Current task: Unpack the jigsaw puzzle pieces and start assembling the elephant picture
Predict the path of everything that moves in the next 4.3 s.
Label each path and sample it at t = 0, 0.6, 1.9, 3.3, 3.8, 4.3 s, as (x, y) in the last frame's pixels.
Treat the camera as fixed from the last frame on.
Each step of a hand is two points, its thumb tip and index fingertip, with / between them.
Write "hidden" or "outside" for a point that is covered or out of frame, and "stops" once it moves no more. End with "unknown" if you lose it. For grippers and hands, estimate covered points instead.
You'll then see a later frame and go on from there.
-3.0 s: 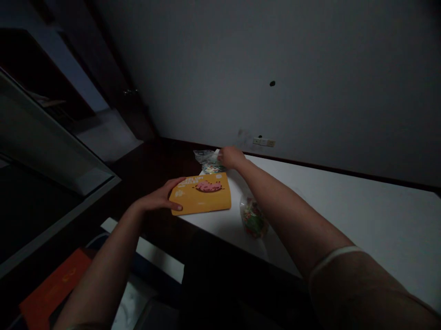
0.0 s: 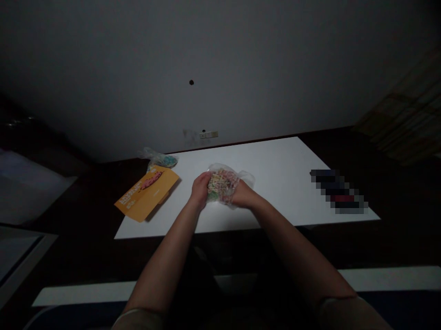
clear bubble wrap bag: (227, 183) (230, 185) (233, 180) (150, 183) (142, 184) (139, 187)
stack of colorful puzzle pieces: (222, 184) (221, 183) (228, 179) (239, 177) (234, 178) (234, 177)
left hand: (212, 172)/(213, 174) (212, 171)/(214, 172) (214, 187)/(210, 187) (145, 202)/(146, 195) (135, 202)/(130, 189) (224, 188)/(224, 173)
right hand: (216, 199)/(211, 178) (220, 196)/(219, 173) (221, 184)/(223, 170) (237, 172)/(235, 166) (233, 175)/(230, 170) (230, 171)/(230, 172)

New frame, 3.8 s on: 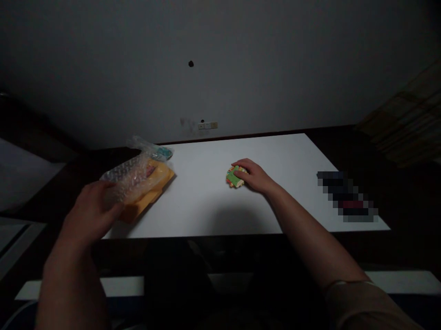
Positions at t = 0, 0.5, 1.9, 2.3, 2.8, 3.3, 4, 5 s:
stack of colorful puzzle pieces: (236, 177) (234, 174) (228, 171) (229, 170) (230, 171) (239, 172) (235, 170) (251, 174)
dark green puzzle piece: hidden (233, 174) (214, 160) (208, 171) hidden hidden hidden (204, 164)
red and yellow striped puzzle piece: hidden hidden hidden hidden (224, 174) (221, 184) hidden hidden
left hand: (123, 200)/(117, 184) (225, 189)/(225, 172) (217, 170)/(218, 162) (211, 172)/(212, 162) (225, 179)/(222, 173) (215, 182)/(219, 181) (220, 186)/(222, 178) (218, 191)/(231, 183)
right hand: (235, 173)/(231, 167) (231, 168)/(231, 169) (230, 170)/(230, 168) (232, 168)/(231, 167) (234, 183)/(230, 168) (240, 170)/(241, 169) (235, 174)/(233, 165) (256, 150)/(257, 158)

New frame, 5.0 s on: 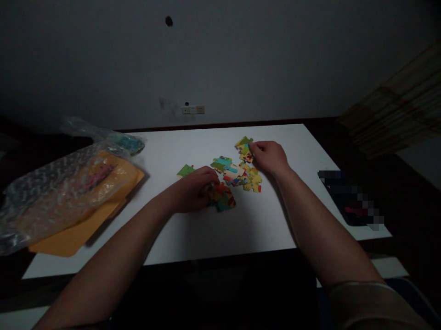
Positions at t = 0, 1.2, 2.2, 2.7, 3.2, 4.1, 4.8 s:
teal and green puzzle piece: (221, 164) (221, 164) (212, 175) (194, 156) (189, 158) stops
pink, cream and teal puzzle piece: (232, 171) (234, 169) (241, 151) (243, 146) (248, 140) hidden (283, 135)
green and yellow puzzle piece: (244, 144) (263, 150) stops
left hand: (204, 197)/(220, 187) (207, 175)/(216, 160) (208, 182)/(216, 169) (191, 161)/(196, 149) (217, 183)/(219, 170) (213, 190)/(227, 179) (209, 155)/(215, 150)
right hand: (251, 144)/(250, 153) (232, 178)/(232, 170) (238, 153)/(242, 151) (240, 148)/(244, 146) (244, 140)/(248, 138) unknown

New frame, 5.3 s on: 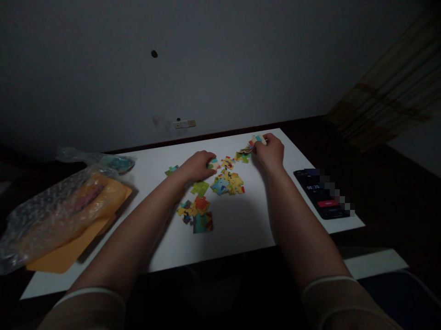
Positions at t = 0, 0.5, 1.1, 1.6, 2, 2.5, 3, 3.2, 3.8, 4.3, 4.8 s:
stack of colorful puzzle pieces: (229, 184) (229, 184) (237, 183) (233, 184) (235, 179) (243, 172) (273, 150) (270, 151) hidden hidden hidden
pink, cream and teal puzzle piece: (258, 141) (265, 136) (264, 167) stops
blue elephant puzzle piece: (220, 186) (220, 186) (230, 195) (236, 221) stops
light blue and yellow puzzle piece: hidden hidden hidden hidden (223, 185) (203, 156) (190, 153) (184, 156) stops
cream multicolored puzzle piece: (214, 164) (217, 151) stops
left hand: (216, 171)/(217, 160) (219, 157)/(222, 147) (228, 207)/(238, 191) (227, 195)/(226, 181) (225, 196)/(228, 175) (205, 164)/(205, 149) (201, 165)/(199, 154) (225, 190)/(226, 179) (224, 213)/(227, 209) (224, 201)/(228, 197) (235, 201)/(231, 198)
right hand: (257, 144)/(258, 143) (261, 142)/(262, 139) (266, 169)/(262, 169) (235, 194)/(228, 177) (236, 184)/(233, 178) (240, 171)/(243, 171) (275, 147)/(276, 148) (272, 149)/(273, 148) (242, 167)/(240, 165) (230, 185)/(230, 174) unknown

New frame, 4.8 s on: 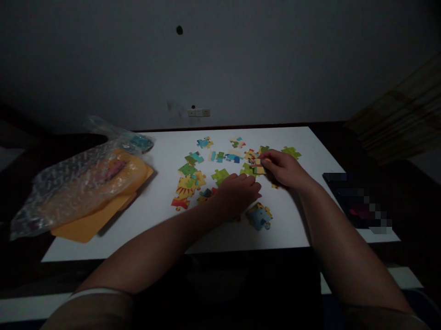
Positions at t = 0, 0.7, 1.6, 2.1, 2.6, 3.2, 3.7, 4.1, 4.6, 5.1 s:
red and yellow striped puzzle piece: (183, 197) (183, 197) (185, 198) (179, 209) (171, 220) stops
yellow and dark gray puzzle piece: hidden hidden (208, 203) (208, 203) (208, 203) (208, 203) (208, 203) (213, 207) (220, 137) (219, 140)
yellow puzzle piece: hidden hidden hidden hidden (187, 184) (165, 180) (164, 183) stops
left hand: (257, 195)/(252, 191) (251, 189)/(248, 168) (185, 206)/(181, 187) (191, 203)/(187, 183) (186, 192)/(190, 172) (197, 192)/(198, 175) (198, 193)/(195, 174) (200, 180)/(196, 162) (201, 176)/(196, 158) (209, 185)/(209, 165)

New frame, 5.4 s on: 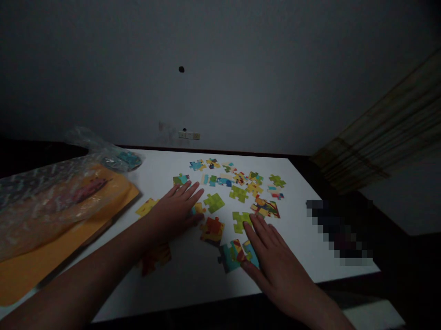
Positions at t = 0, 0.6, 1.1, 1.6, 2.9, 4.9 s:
blue elephant puzzle piece: (251, 253) (254, 257) (260, 265) (263, 261) hidden (284, 242)
left hand: (201, 214)/(203, 192) (194, 260)/(207, 227) (245, 288)/(243, 250) (239, 286)/(239, 247) (181, 243)/(173, 214) (190, 187)/(189, 174)
right hand: (246, 263)/(244, 224) (254, 256)/(250, 238) (257, 271)/(251, 245) (274, 258)/(267, 254) (232, 210)/(235, 188) unknown

